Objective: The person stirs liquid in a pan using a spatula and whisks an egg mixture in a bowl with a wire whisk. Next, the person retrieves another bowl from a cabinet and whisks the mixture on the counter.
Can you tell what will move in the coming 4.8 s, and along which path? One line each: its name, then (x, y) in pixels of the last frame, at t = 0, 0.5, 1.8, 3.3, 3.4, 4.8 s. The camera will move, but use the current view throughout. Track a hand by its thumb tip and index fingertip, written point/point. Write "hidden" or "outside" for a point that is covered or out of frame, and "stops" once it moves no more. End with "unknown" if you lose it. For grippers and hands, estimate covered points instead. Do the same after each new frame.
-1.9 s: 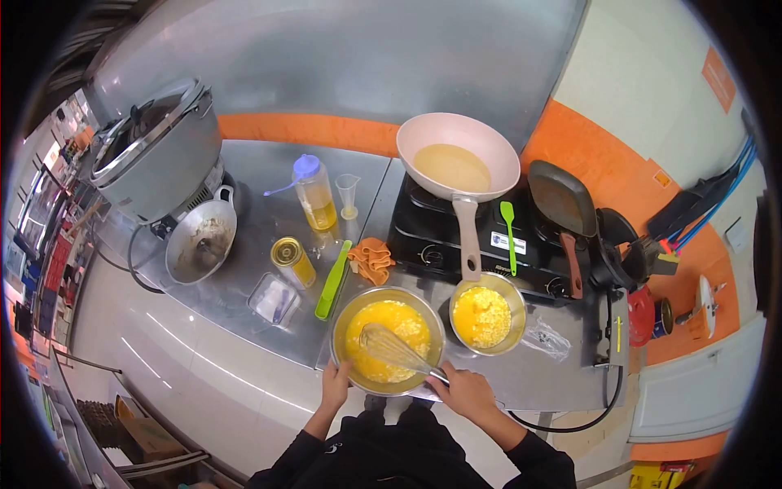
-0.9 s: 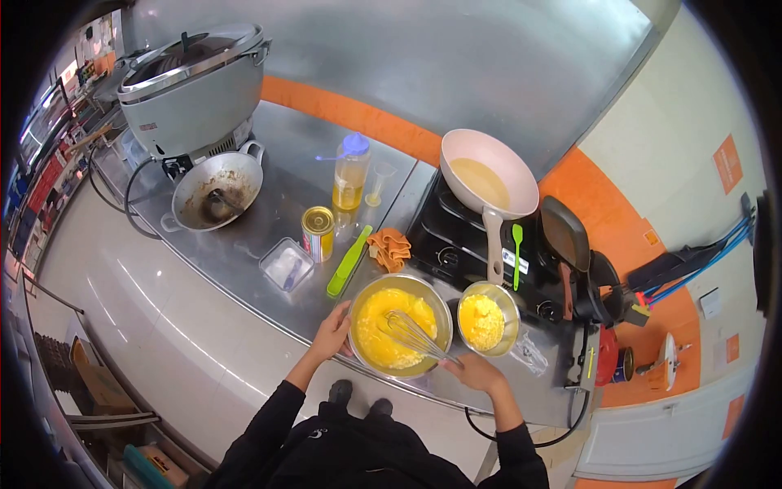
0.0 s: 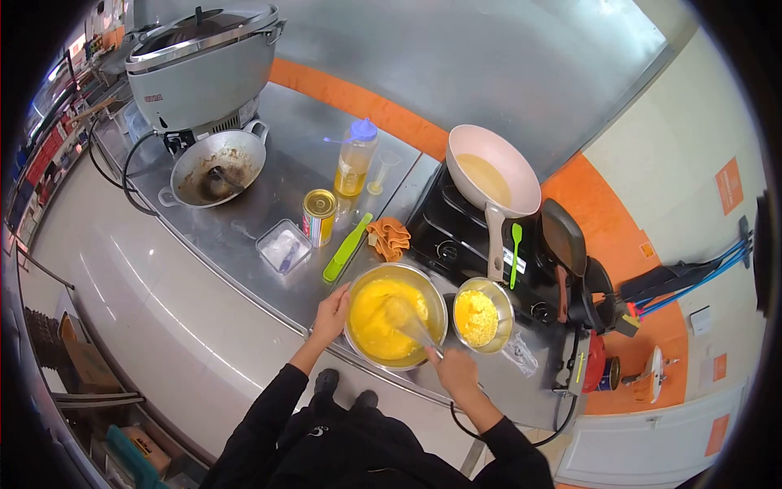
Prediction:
large steel mixing bowl of egg mixture: (395, 317) (395, 317) (397, 314) (396, 304) (397, 305) (406, 301)
left hand: (347, 293)/(349, 281) (347, 295)/(350, 283) (349, 294)/(350, 282) (361, 273)/(360, 265) (360, 267)/(360, 259) (363, 315)/(350, 291)

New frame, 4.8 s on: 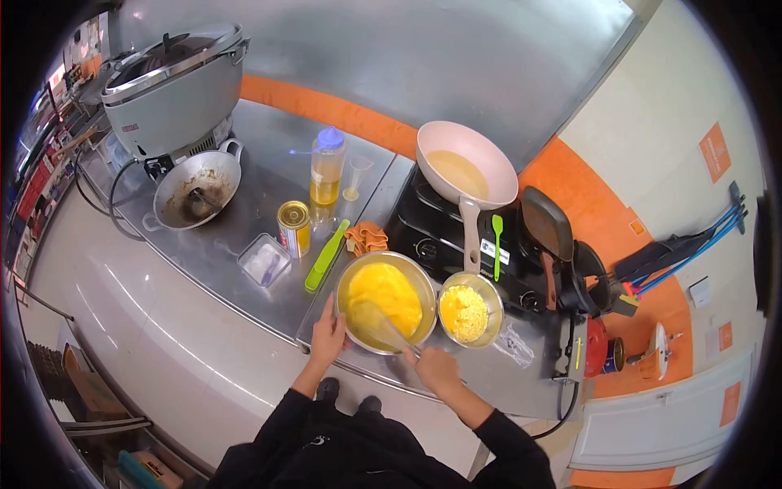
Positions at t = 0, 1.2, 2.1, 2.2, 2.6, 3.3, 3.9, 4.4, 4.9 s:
wire whisk: (387, 333) (393, 327) (440, 302) (434, 324) (394, 326) (392, 327) (407, 308) (391, 315) (390, 319)
left hand: (344, 320)/(330, 298) (354, 326)/(334, 301) (349, 317)/(341, 296) (346, 316)/(339, 295) (342, 313)/(338, 293) (344, 314)/(338, 293) (346, 313)/(340, 292) (347, 315)/(340, 294) (347, 314)/(348, 316)
right hand: (410, 345)/(430, 358) (412, 337)/(431, 349) (446, 312)/(468, 314) (448, 332)/(470, 334) (414, 339)/(435, 351) (417, 334)/(437, 345) (414, 333)/(435, 344) (408, 334)/(428, 346) (407, 334)/(428, 342)

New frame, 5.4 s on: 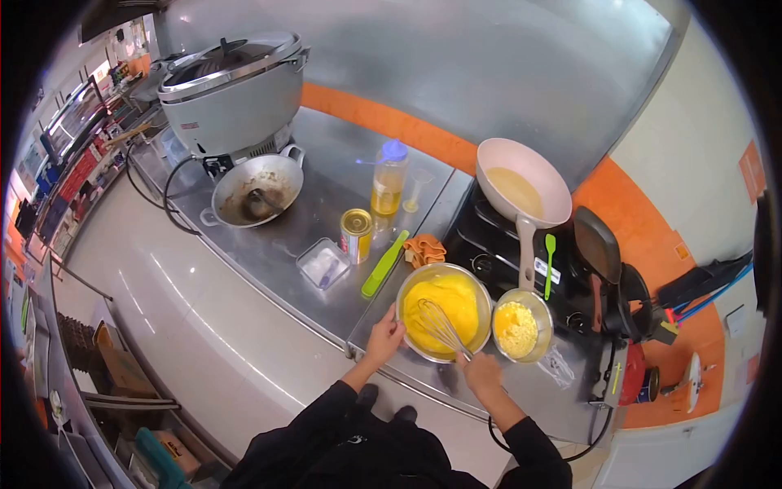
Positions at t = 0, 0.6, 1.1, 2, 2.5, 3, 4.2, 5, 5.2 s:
wire whisk: (445, 331) (462, 314) (465, 326) (440, 343) (445, 340) (446, 343) (450, 312) (479, 327) (465, 352)
right hand: (466, 345)/(481, 359) (473, 334)/(495, 344) (474, 350)/(494, 365) (461, 351)/(480, 367) (462, 354)/(480, 370) (463, 364)/(475, 370) (474, 321)/(497, 321) (491, 341)/(504, 344) (483, 368)/(499, 367)

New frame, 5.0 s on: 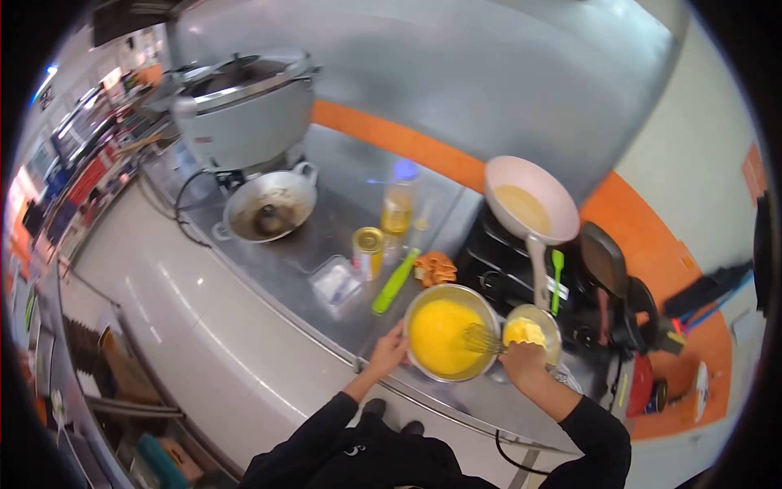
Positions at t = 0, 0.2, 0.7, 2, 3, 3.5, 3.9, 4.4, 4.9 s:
wire whisk: (489, 344) (475, 368) (452, 359) (467, 342) (465, 342) (461, 345) (462, 351) (462, 350) (502, 343)
right hand: (500, 357)/(514, 360) (493, 383)/(508, 382) (466, 375)/(480, 383) (471, 366)/(485, 383) (472, 362)/(488, 377) (469, 362)/(485, 378) (469, 372)/(483, 387) (471, 368)/(485, 384) (515, 375)/(517, 396)

